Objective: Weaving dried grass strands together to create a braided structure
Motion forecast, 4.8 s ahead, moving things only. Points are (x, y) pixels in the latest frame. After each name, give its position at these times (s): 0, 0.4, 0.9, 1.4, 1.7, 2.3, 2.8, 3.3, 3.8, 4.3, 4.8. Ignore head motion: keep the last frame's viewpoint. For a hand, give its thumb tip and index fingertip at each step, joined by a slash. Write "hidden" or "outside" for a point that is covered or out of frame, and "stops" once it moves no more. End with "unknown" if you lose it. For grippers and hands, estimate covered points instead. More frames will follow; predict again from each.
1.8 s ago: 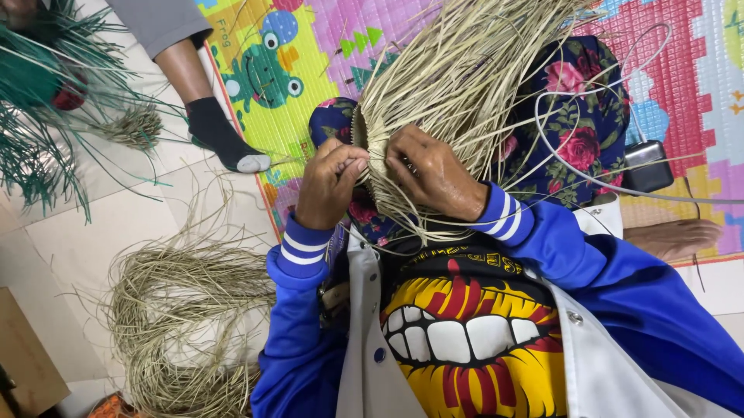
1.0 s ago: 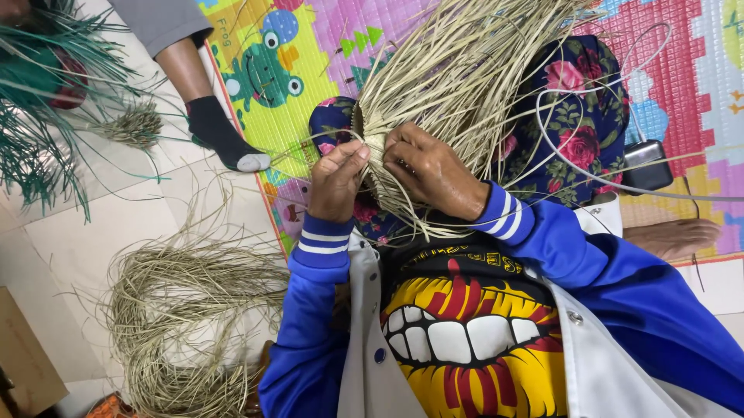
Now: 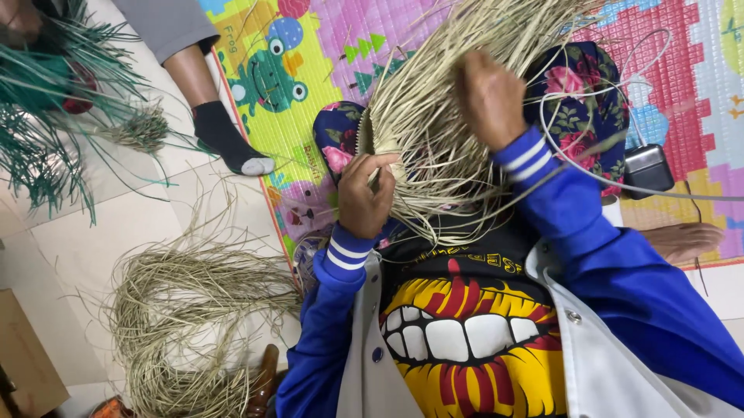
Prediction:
woven dried grass piece with long loose strands: (416, 118) (409, 115) (414, 111) (412, 111) (411, 110) (414, 104) (409, 107) (408, 110) (410, 113) (413, 111) (412, 107)
left hand: (386, 171)/(394, 159) (376, 157)/(387, 131) (376, 169)/(384, 150) (373, 153)/(372, 153) (376, 156)/(380, 172) (386, 163)/(380, 153) (387, 164)/(379, 155) (385, 159)/(374, 142) (383, 156)/(380, 144) (384, 160)/(388, 146) (387, 163)/(390, 154)
right hand: (462, 68)/(460, 68) (427, 115)/(408, 90) (398, 165)/(400, 157) (399, 165)/(402, 164) (398, 166)/(403, 165) (389, 152)/(392, 146) (385, 162)/(393, 157) (418, 131)/(426, 128) (421, 98)/(431, 80) (401, 170)/(411, 160) (401, 160)/(410, 157)

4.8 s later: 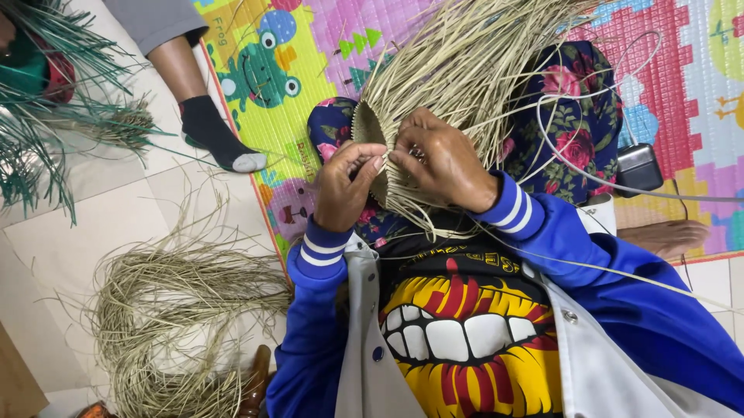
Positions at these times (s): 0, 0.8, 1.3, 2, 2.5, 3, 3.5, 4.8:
left hand: (383, 159)/(386, 151) (375, 158)/(384, 152) (366, 165)/(376, 157) (372, 153)/(371, 148) (372, 154)/(371, 147) (377, 154)/(371, 150) (372, 161)/(383, 154) (365, 160)/(366, 138)
right hand: (397, 156)/(406, 154) (396, 153)/(403, 158) (395, 161)/(401, 158) (393, 160)/(398, 159) (388, 166)/(391, 163) (391, 165)/(396, 162) (388, 158)/(394, 150) (391, 163)/(397, 153)

